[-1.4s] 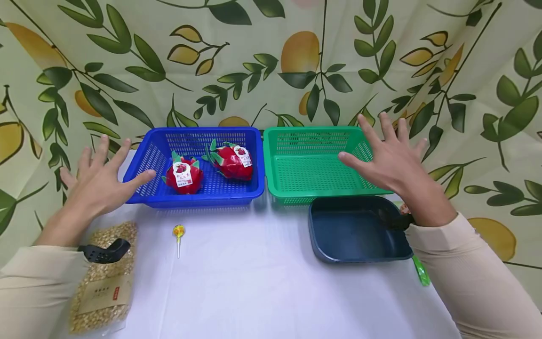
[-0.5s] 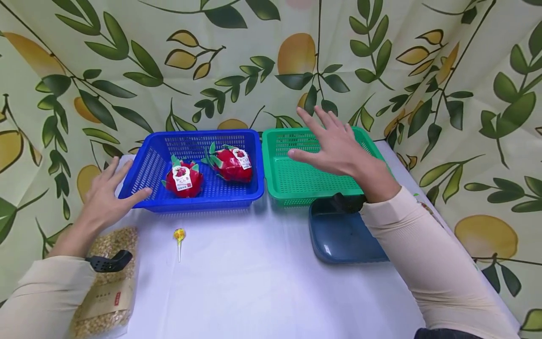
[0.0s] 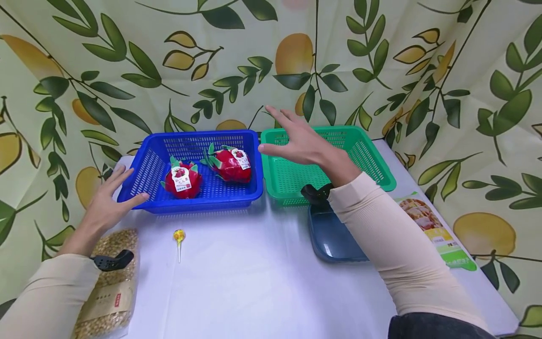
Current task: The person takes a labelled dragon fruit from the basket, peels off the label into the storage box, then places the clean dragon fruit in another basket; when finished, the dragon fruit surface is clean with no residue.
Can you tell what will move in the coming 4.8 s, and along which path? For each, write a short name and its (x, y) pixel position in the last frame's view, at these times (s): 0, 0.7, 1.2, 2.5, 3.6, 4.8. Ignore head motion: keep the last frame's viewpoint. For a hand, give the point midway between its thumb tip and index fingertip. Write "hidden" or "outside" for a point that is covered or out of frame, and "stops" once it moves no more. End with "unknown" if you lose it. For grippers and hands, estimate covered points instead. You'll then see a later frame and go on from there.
red dragon fruit: (231, 166) (231, 166) (231, 166) (222, 166) (229, 154) (244, 198)
white dragon fruit label: (241, 159) (241, 159) (241, 159) hidden (231, 141) (260, 188)
right hand: (265, 124) (233, 129) (223, 139) (222, 160) (228, 147) (250, 194)

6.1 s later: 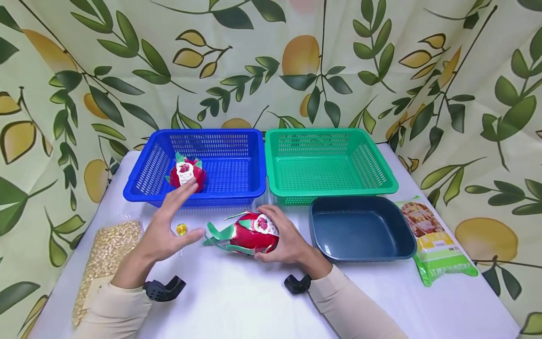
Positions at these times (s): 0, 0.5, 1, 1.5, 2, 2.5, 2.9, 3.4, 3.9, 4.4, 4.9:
red dragon fruit: (252, 234) (254, 233) (255, 233) (256, 232) (256, 232) (259, 233) (259, 233) stops
white dragon fruit label: (266, 225) (266, 224) (263, 222) (263, 222) (265, 225) (266, 225) (267, 225) (272, 224) (299, 201) (342, 218) (336, 229)
left hand: (202, 210) (247, 226) (257, 236) (258, 234) (259, 232) (259, 232) (260, 234) (260, 234) stops
right hand: (257, 234) (259, 234) (258, 233) (261, 231) (256, 208) (259, 218) (261, 223) (269, 225) (297, 197) (338, 216) (338, 230)

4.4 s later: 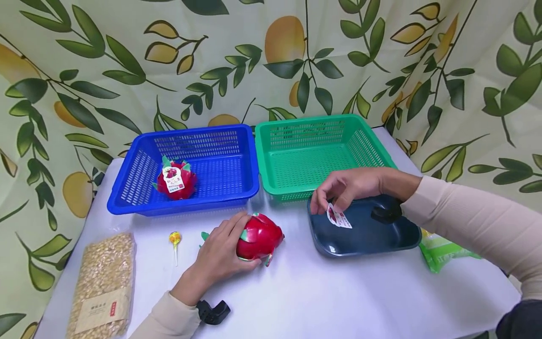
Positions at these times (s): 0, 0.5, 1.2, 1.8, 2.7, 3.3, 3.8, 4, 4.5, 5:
red dragon fruit: (257, 237) (259, 237) (259, 237) (259, 238) (259, 240) (263, 224) (289, 171) (306, 158) (332, 150) (345, 167)
white dragon fruit label: (338, 218) (334, 227) (327, 227) stops
left hand: (258, 241) (258, 241) (258, 241) (258, 241) (259, 242) (263, 226) (290, 170) (307, 154) (333, 146) (350, 164)
right hand: (335, 214) (337, 226) (327, 228) (335, 216) (385, 164) (382, 170) (382, 168) unknown

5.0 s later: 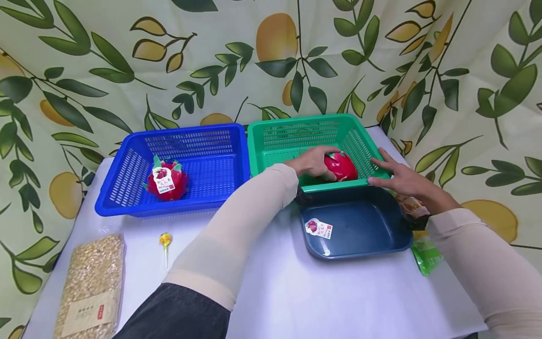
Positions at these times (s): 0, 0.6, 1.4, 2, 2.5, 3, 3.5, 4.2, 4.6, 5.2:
left hand: (343, 165) (351, 166) (355, 150) (310, 138) (243, 142) (180, 155) (129, 166) (110, 180) (111, 187) (117, 190)

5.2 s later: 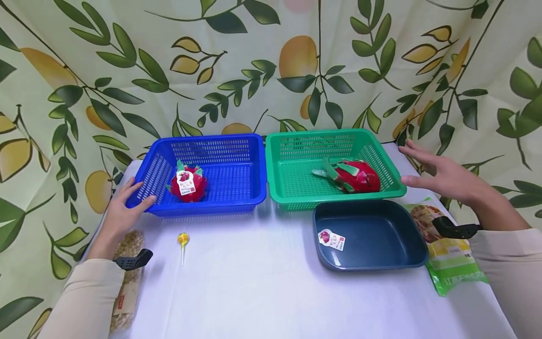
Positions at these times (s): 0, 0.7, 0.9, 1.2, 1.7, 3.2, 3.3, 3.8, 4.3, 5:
right hand: (407, 163) (372, 131) (332, 128) (278, 123) (215, 134) (182, 181) (183, 181) (198, 180) stops

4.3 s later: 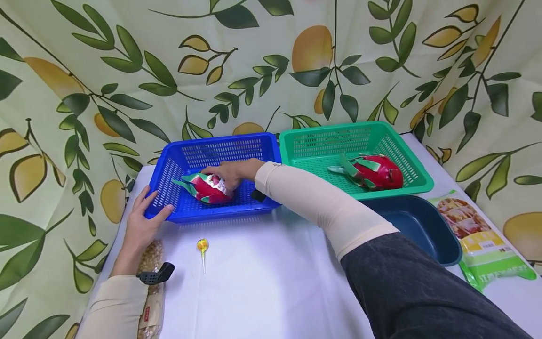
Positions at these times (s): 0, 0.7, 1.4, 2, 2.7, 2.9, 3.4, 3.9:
red dragon fruit: (211, 187) (212, 185) (214, 180) (220, 169) (255, 219) (264, 235) (277, 253) (279, 253)
left hand: (162, 197) (161, 199) (162, 198) (160, 198) (161, 198) (160, 198) (158, 193) (186, 207)
right hand: (214, 187) (214, 187) (214, 180) (224, 168) (258, 220) (270, 239) (286, 252) (288, 251)

